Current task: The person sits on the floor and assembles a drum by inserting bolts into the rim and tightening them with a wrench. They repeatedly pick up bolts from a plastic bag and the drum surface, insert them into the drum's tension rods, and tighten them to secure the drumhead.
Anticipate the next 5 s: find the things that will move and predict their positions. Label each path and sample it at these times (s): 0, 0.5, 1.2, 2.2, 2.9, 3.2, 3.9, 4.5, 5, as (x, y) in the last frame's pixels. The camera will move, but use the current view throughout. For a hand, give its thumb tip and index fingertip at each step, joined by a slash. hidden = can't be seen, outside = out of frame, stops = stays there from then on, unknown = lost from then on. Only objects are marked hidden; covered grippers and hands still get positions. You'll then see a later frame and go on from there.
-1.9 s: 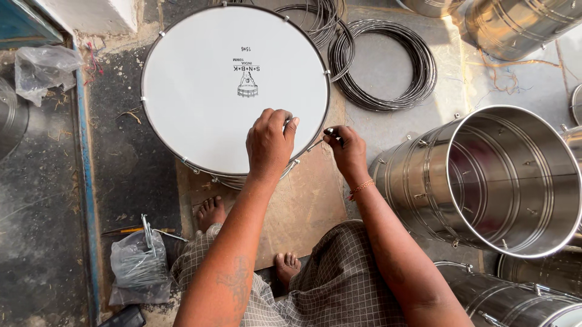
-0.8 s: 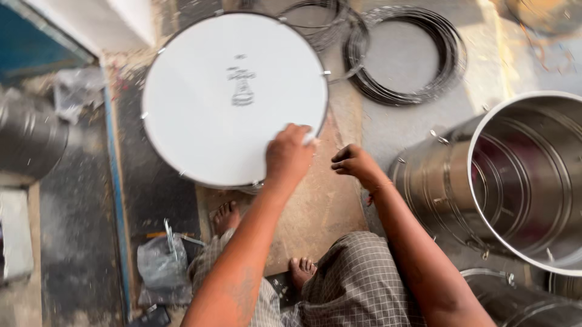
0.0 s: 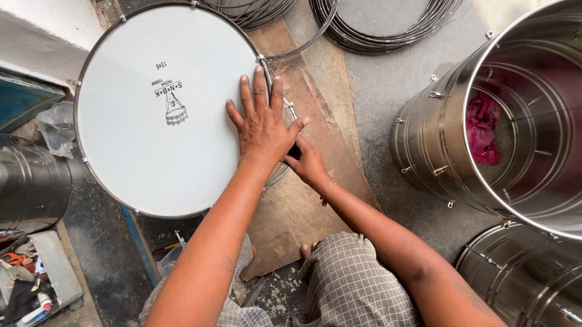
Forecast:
steel drum with white printed drumhead: (177, 111) (179, 114) (174, 117) (169, 119) (170, 117) (173, 121) (185, 126) (197, 130) (154, 159)
small steel wrench: (294, 152) (294, 151) (294, 150) hidden hidden hidden hidden hidden outside
right hand: (279, 158)/(288, 141) (280, 155)/(285, 139) (290, 148)/(291, 138) (282, 157)/(280, 145) (284, 151)/(283, 143) (288, 154)/(284, 151) outside outside outside

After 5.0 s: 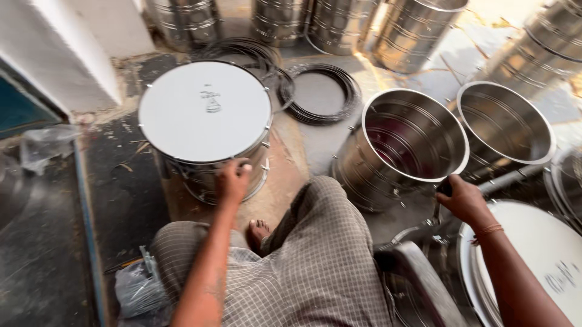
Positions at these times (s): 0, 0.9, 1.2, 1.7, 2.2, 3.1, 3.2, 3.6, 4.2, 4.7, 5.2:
steel drum with white printed drumhead: (206, 123) (200, 113) (203, 113) (220, 111) (217, 114) (218, 116) (217, 116) (217, 112) (215, 117) stops
small steel wrench: (439, 202) (288, 160) (276, 177) (270, 183) (290, 156) (267, 192) (265, 192) (267, 190) (279, 190) (287, 169) (274, 187)
left hand: (249, 169)/(246, 162) (246, 149)/(242, 147) (254, 147)/(254, 142) (261, 161)/(258, 154) (291, 140)/(277, 112) (283, 138)/(276, 115) (283, 138)/(276, 116) (283, 136)/(277, 114) (281, 142)/(276, 115) stops
right hand: (434, 195)/(444, 185) (286, 158)/(288, 162) (275, 175)/(275, 179) (270, 183)/(265, 183) (289, 155)/(290, 159) (267, 190)/(262, 184) (265, 187)/(260, 182) (268, 183)/(263, 185) (279, 188)/(278, 188) (282, 177)/(281, 182) (273, 187)/(272, 188)

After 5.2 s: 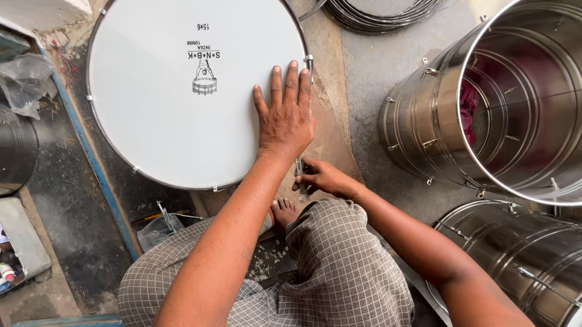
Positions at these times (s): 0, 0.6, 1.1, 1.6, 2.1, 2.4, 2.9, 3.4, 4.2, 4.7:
steel drum with white printed drumhead: (200, 81) (204, 82) (196, 102) (217, 92) (216, 120) (178, 126) (200, 94) (207, 91) (203, 86) (202, 86)
small steel wrench: (300, 176) (324, 134) (342, 143) (306, 130) (322, 68) (334, 139) (300, 164) (326, 112) (309, 157) (325, 150)
left hand: (307, 115)/(303, 72) (318, 132)/(304, 78) (223, 105)/(205, 87) (156, 139)/(151, 144) (232, 200)/(228, 196) (260, 209)/(222, 166) (331, 110)/(303, 59) (321, 113)/(303, 65) (312, 106)/(301, 62) (311, 105)/(300, 63)
right hand: (297, 177)/(297, 175) (317, 145)/(317, 148) (337, 149)/(341, 152) (298, 135)/(311, 136) (320, 74)/(330, 73) (330, 139)/(327, 137) (299, 173)/(295, 171) (326, 121)/(323, 117) (309, 162)/(302, 159) (326, 152)/(327, 153)

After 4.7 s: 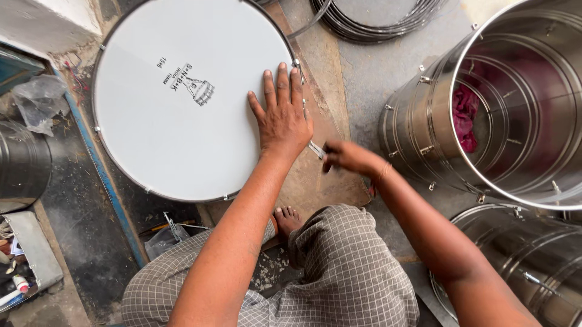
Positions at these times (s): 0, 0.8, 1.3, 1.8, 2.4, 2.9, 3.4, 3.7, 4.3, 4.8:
small steel wrench: (321, 153) (317, 122) (289, 179) (317, 126) (301, 172) (325, 143) (305, 163) (315, 123) (299, 173) (321, 143)
right hand: (322, 156)/(324, 157) (319, 130)/(323, 129) (288, 175)/(286, 167) (317, 131)/(322, 131) (294, 168)/(292, 164) (325, 147)/(328, 148) (300, 165)/(298, 166) (316, 134)/(320, 135) (293, 170)/(290, 164) (321, 146)/(323, 148)

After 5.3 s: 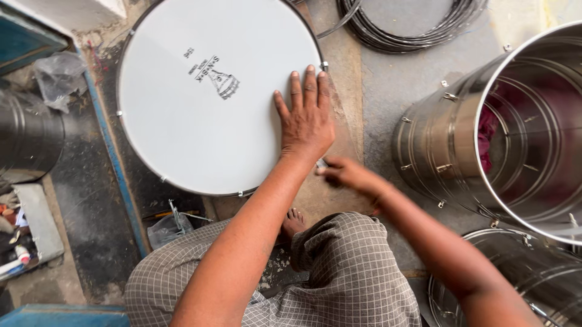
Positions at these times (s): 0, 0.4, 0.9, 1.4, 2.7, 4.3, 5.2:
steel drum with white printed drumhead: (223, 90) (225, 95) (228, 93) (234, 97) (233, 90) hidden hidden
small steel wrench: (323, 166) (338, 157) (317, 177) (319, 192) (393, 168) outside outside
left hand: (324, 114)/(320, 73) (325, 119)/(319, 77) (321, 115)/(317, 76) (328, 121)/(326, 83) (173, 123)/(143, 113) unknown
right hand: (320, 169)/(318, 169) (338, 162)/(341, 165) (312, 173)/(308, 172) (316, 181)/(311, 182) (387, 171)/(390, 153) outside outside

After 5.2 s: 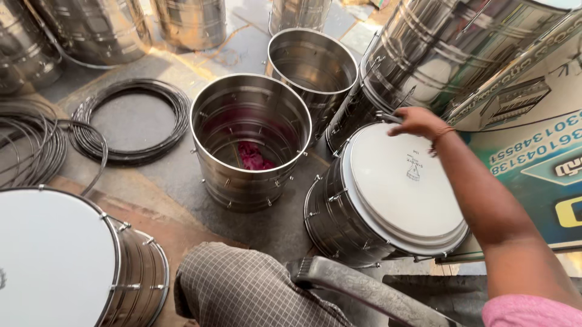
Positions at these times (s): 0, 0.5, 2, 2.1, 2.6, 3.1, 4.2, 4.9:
steel drum with white printed drumhead: hidden (63, 251) (26, 269) (29, 271) (27, 271) (26, 270) (29, 280) (25, 269)
small steel wrench: (390, 117) hidden (177, 231) (181, 250) (178, 252) (171, 251) (214, 82) (170, 281)

